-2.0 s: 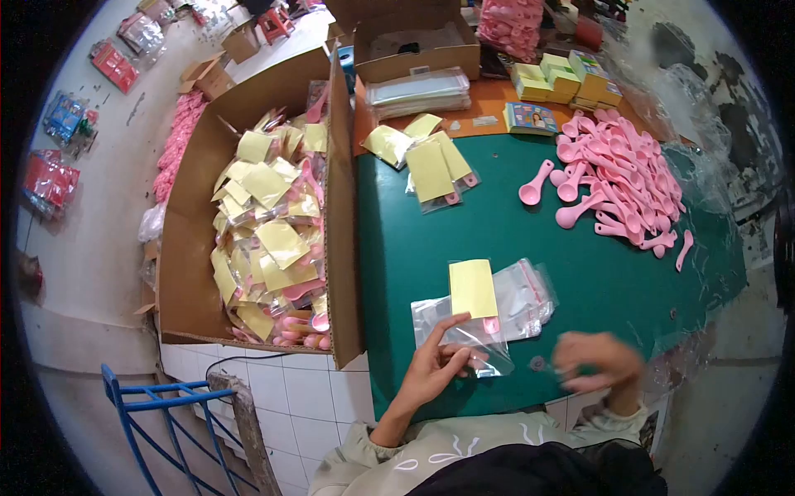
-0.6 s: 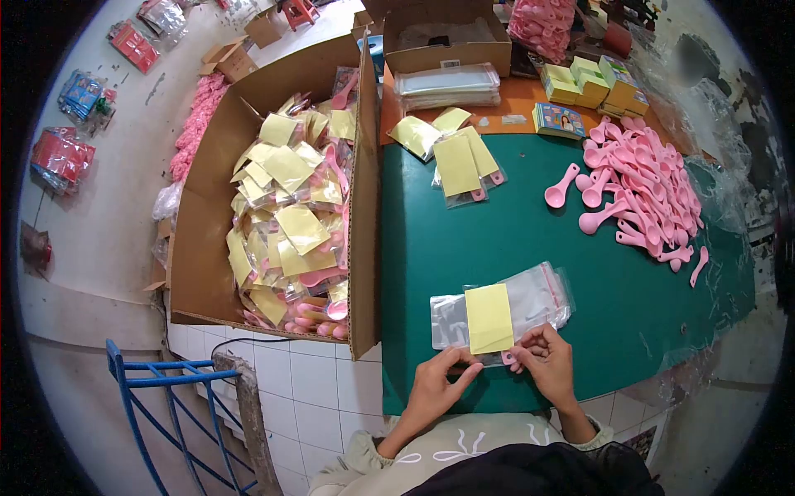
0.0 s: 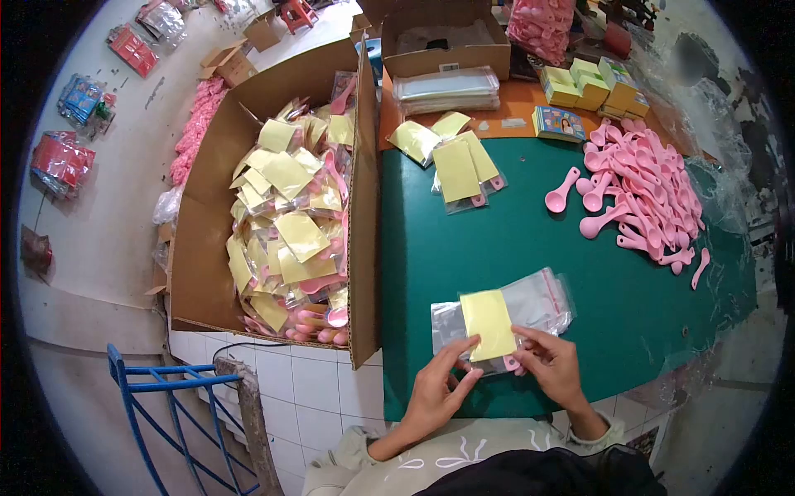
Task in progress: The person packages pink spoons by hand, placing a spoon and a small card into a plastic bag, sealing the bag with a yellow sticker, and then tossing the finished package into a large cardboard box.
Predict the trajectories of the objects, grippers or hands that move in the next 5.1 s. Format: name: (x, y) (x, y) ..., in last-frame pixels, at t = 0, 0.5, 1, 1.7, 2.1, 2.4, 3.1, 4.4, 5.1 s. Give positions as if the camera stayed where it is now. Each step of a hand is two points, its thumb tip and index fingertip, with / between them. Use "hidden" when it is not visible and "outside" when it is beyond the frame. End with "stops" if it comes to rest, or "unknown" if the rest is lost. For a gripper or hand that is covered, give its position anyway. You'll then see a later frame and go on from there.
bagged pink spoon with yellow card: (489, 327) (491, 166) stops
pink plastic spoon: (563, 192) (563, 196) (551, 205) (562, 255) (560, 234) (556, 231) (506, 260) (514, 313) (517, 328)
clear plastic bag: hidden hidden (512, 301) (512, 298) (514, 296) (512, 296) (500, 270) (529, 303) (530, 334)
yellow-backed picture card: hidden hidden hidden hidden hidden hidden hidden (560, 290) (537, 335)
left hand: (480, 371)/(477, 335) (527, 293)/(519, 271) (519, 279)/(517, 270) (524, 267)/(517, 265) (519, 266)/(512, 250) (519, 261)/(513, 241) (499, 237)/(519, 243) (530, 282)/(544, 272) (541, 334)/(533, 257)
right hand: (517, 352)/(515, 328) (573, 192)/(563, 181) (581, 212)/(567, 199) (570, 238)/(571, 227) (583, 209)/(588, 199) (579, 203)/(590, 186) (547, 262)/(521, 240) (583, 284)/(584, 265) (549, 342)/(550, 325)

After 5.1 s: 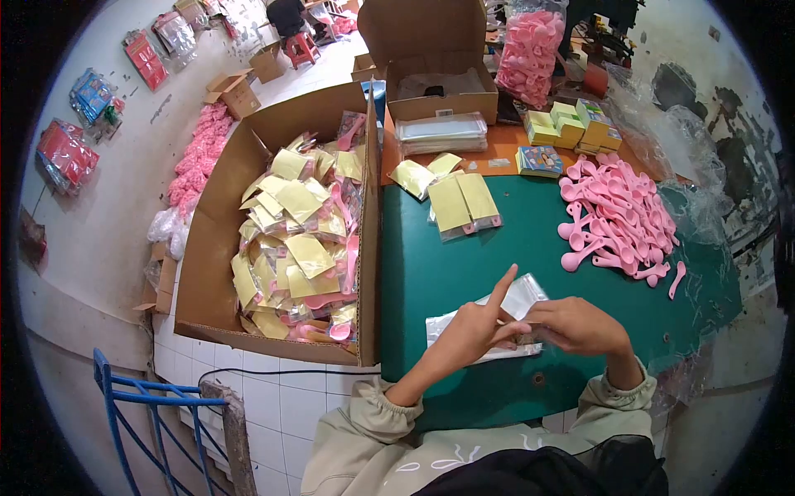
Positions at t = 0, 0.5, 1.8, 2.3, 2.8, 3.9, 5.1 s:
pink plastic spoon: (504, 330) (507, 340) (481, 339) (486, 338) (488, 349) hidden hidden
clear plastic bag: (515, 332) (510, 332) (468, 327) (471, 329) (474, 339) (479, 310) (494, 183)
yellow-backed picture card: (522, 334) (501, 328) (467, 310) (469, 312) (470, 324) (478, 303) (493, 179)
broken pink spoon handle: (677, 279) (677, 279) (677, 279) (677, 279) (677, 279) (677, 279) (653, 272)
left hand: (525, 332)/(514, 267) (488, 346)/(484, 288) (451, 355)/(439, 323) (460, 362)/(471, 349) (450, 369)/(456, 356) (474, 345)/(466, 300) (507, 300)/(502, 292)
right hand: (533, 340)/(532, 324) (540, 328)/(546, 323) (478, 404)/(478, 390) (667, 300)/(676, 280) (495, 366)/(497, 356) (544, 334)/(540, 314) (658, 266)/(651, 266)

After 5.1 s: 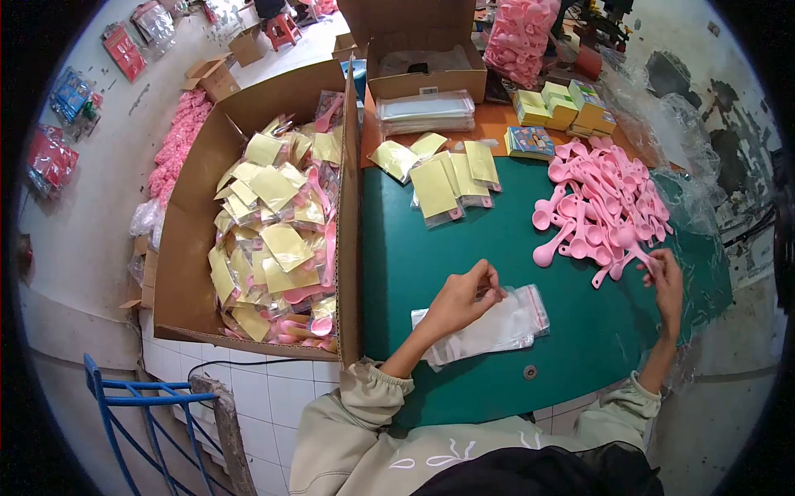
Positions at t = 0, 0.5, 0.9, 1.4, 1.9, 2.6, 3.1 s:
pink plastic spoon: hidden (554, 296) (556, 293) (549, 285) (531, 290) (475, 292) (478, 276)
clear plastic bag: (491, 322) (487, 322) (488, 322) (491, 319) (488, 318) (486, 283) (484, 286)
left hand: (498, 292)/(492, 283) (498, 295)/(497, 291) (493, 290)/(491, 285) (498, 294)/(495, 287) (502, 292)/(501, 281) (471, 262)/(488, 270) (477, 262)/(489, 259)
right hand: (655, 258)/(647, 257) (694, 244)/(700, 234) (562, 322)/(552, 309) (566, 270)/(564, 263) (556, 275)/(565, 261) (566, 206)/(524, 220) (550, 133)/(557, 134)

